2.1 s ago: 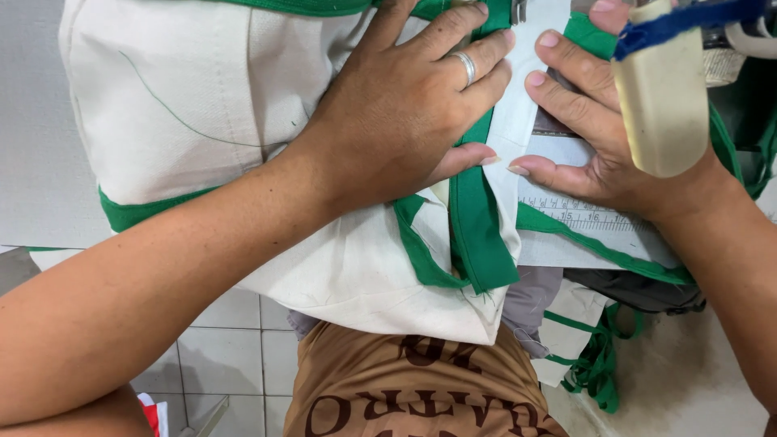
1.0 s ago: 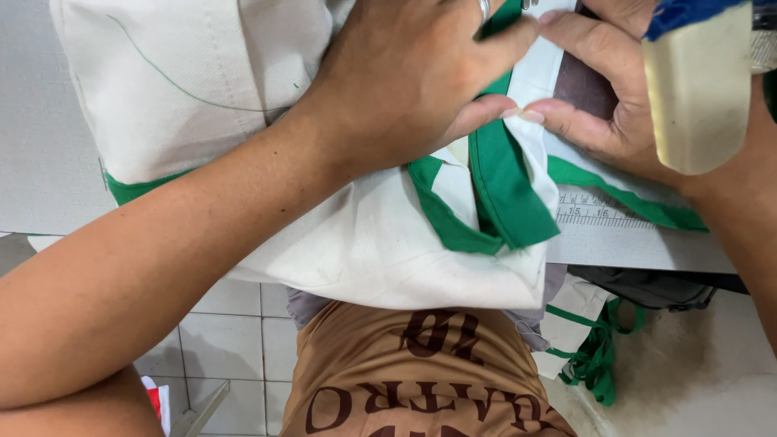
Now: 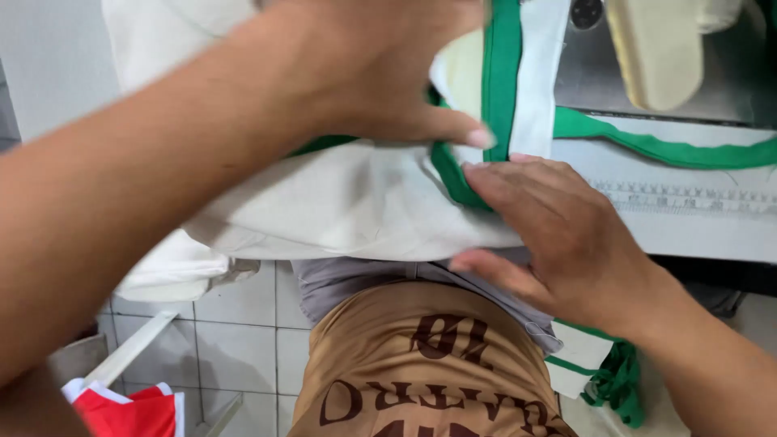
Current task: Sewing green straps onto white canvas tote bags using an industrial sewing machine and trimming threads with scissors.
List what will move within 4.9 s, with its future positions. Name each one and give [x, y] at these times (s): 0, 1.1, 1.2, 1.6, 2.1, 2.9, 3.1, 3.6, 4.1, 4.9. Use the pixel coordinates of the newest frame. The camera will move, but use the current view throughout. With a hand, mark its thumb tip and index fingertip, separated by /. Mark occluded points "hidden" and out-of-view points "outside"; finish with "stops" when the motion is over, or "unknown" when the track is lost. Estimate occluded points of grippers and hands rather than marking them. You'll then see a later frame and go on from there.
white canvas tote bag with green straps: [340, 103] [342, 106] [341, 102] [326, 95] [328, 105] [339, 110] [338, 111] [334, 109] [341, 101] [345, 114]
left hand: [480, 146]/[442, 43] [454, 211]/[494, 134] [450, 217]/[491, 137] [417, 207]/[470, 140] [480, 175]/[462, 160] [517, 120]/[507, 124] [518, 124]/[503, 125] [500, 136]/[499, 132] [499, 163]/[459, 169] [491, 199]/[480, 158]
right hand: [455, 269]/[470, 177] [494, 199]/[538, 188] [495, 202]/[536, 190] [533, 199]/[540, 203] [532, 198]/[545, 169] [529, 108]/[537, 105] [530, 109]/[540, 112] [515, 139]/[524, 151] [519, 161]/[508, 165] [525, 187]/[531, 175]

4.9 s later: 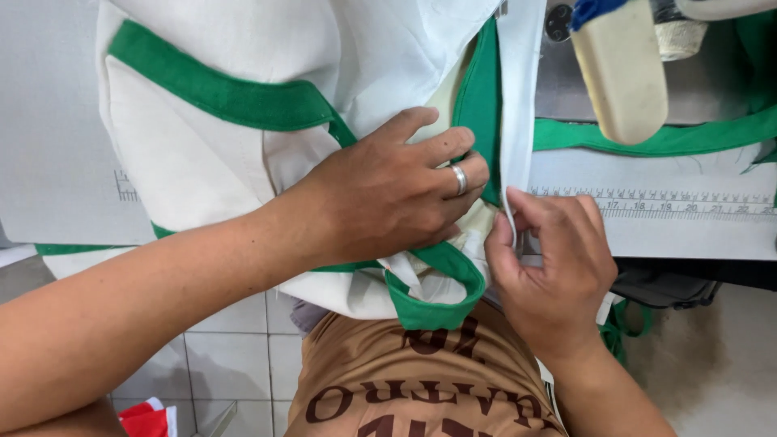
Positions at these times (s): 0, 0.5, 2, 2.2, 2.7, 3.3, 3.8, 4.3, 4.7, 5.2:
left hand: [472, 219]/[459, 179] [481, 197]/[465, 190] [461, 199]/[437, 202] [461, 198]/[438, 202] [467, 201]/[449, 202] [467, 203]/[447, 211] [474, 206]/[447, 215] [475, 209]/[443, 218] [475, 209]/[449, 219] [462, 229]/[482, 194]
right hand: [504, 207]/[509, 195] [505, 220]/[506, 184] [528, 165]/[525, 186] [499, 219]/[503, 198] [505, 222]/[518, 203] [498, 227]/[488, 209] [493, 229]/[484, 211] [498, 234]/[495, 214] [493, 235]/[486, 206] [515, 212]/[495, 194]

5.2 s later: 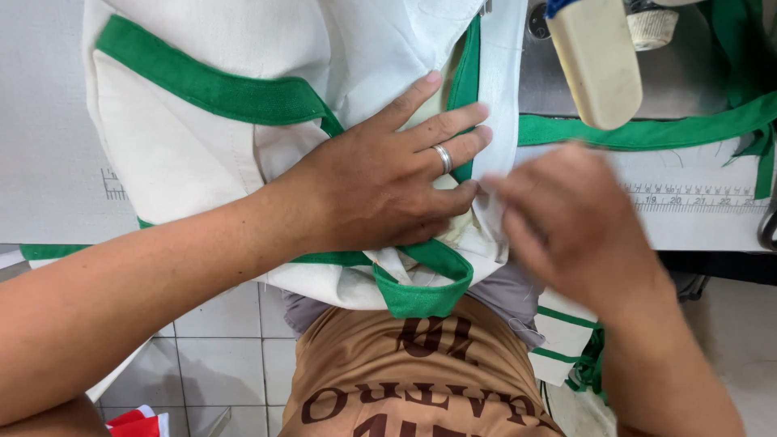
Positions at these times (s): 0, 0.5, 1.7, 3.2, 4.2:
white canvas tote bag with green straps: [303, 134] [296, 112] [296, 68] [308, 53] [310, 50]
left hand: [453, 222]/[473, 187] [439, 206]/[455, 173] [433, 158]/[465, 77] [451, 97]/[478, 52] [443, 57]/[486, 49]
right hand: [505, 204]/[485, 187] [487, 126]/[489, 72] [485, 121]/[501, 35] [492, 93]/outside [505, 77]/[496, 40]

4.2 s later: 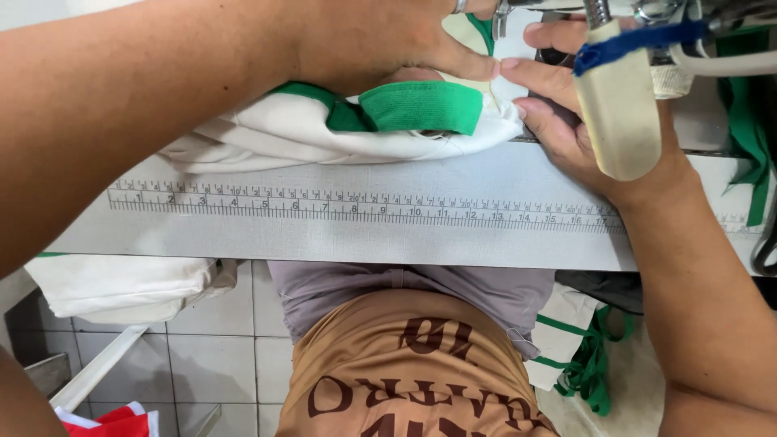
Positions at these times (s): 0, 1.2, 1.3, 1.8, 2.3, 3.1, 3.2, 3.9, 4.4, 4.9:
white canvas tote bag with green straps: [322, 67] [264, 105] [296, 120] [254, 111] [266, 118] [265, 101] [267, 96] [277, 108] [308, 78] [303, 88]
left hand: [454, 79]/[497, 72] [498, 404]/[491, 383] [478, 314]/[491, 288] [404, 293]/[394, 209] [450, 232]/[423, 228] [482, 102]/[457, 147] [481, 103]/[466, 129] [496, 114]/[520, 110] [532, 86]/[539, 99] [508, 102]/[544, 100]
right hand: [515, 101]/[509, 66] [480, 233]/[483, 163] [481, 251]/[474, 218] [492, 307]/[471, 265] [553, 307]/[520, 279] [466, 212]/[499, 209] [464, 215]/[502, 210] [529, 229]/[535, 243] [544, 225]/[544, 238] [530, 232]/[534, 240]

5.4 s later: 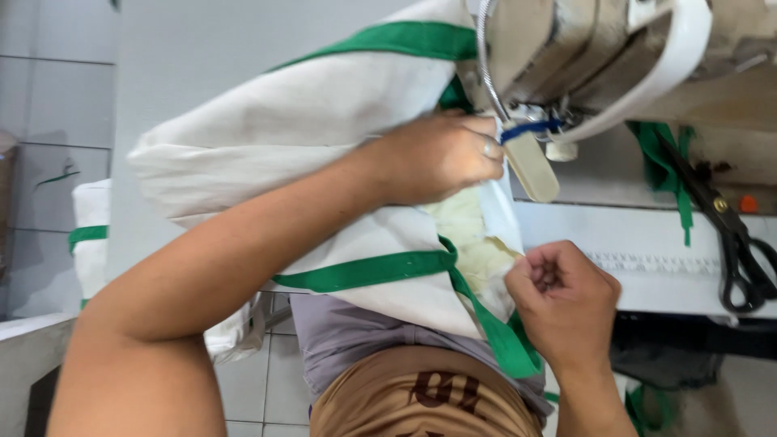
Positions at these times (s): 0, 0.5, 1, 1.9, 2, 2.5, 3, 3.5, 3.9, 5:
white canvas tote bag with green straps: [340, 164] [345, 167] [345, 165] [339, 176] [342, 178] [343, 179] [337, 186] [331, 188] [330, 182] [321, 197]
left hand: [491, 173]/[488, 179] [495, 162]/[494, 171] [491, 154]/[485, 165] [478, 221]/[484, 172] [478, 217]/[478, 187] [488, 218]/[463, 228] [452, 264]/[453, 224] [453, 264]/[450, 246] [499, 218]/[496, 231] [461, 272]/[477, 236]
right hand: [521, 262]/[529, 269] [497, 239]/[519, 249] [506, 243]/[518, 262] [499, 259]/[509, 267] [498, 260]/[508, 268] [496, 261]/[499, 264] [484, 264]/[485, 257] [482, 277]/[504, 239] [500, 267]/[511, 234] [493, 219]/[490, 196]

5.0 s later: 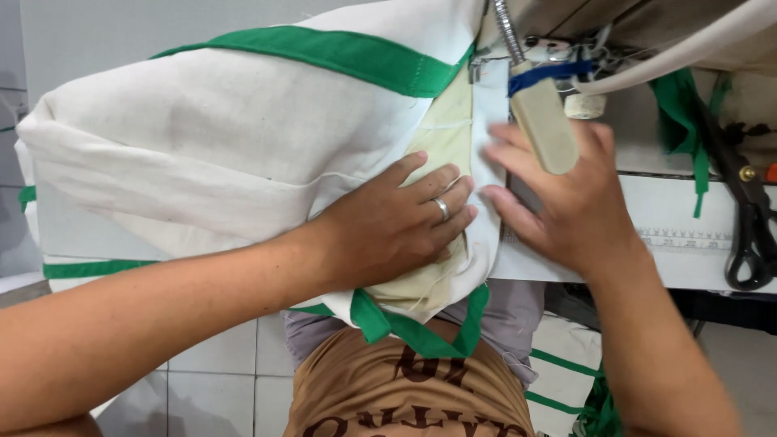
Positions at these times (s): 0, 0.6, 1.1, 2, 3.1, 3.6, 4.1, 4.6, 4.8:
white canvas tote bag with green straps: [291, 158] [278, 134] [272, 123] [274, 119] [269, 110] [270, 152] [298, 176] [309, 173] [318, 179]
left hand: [454, 248]/[474, 208] [436, 239]/[460, 204] [435, 225]/[453, 187] [430, 209]/[451, 167] [431, 197]/[459, 155] [374, 427]/[332, 380] [430, 241]/[424, 198] [425, 235]/[405, 210] [410, 202]/[400, 221]
right hand: [493, 189]/[491, 161] [479, 178]/[481, 117] [475, 158]/[476, 100] [477, 147]/[485, 81] [478, 157]/[489, 75] [477, 237]/[443, 199] [460, 295]/[443, 261] [559, 271]/[541, 249] [585, 294]/[564, 284]

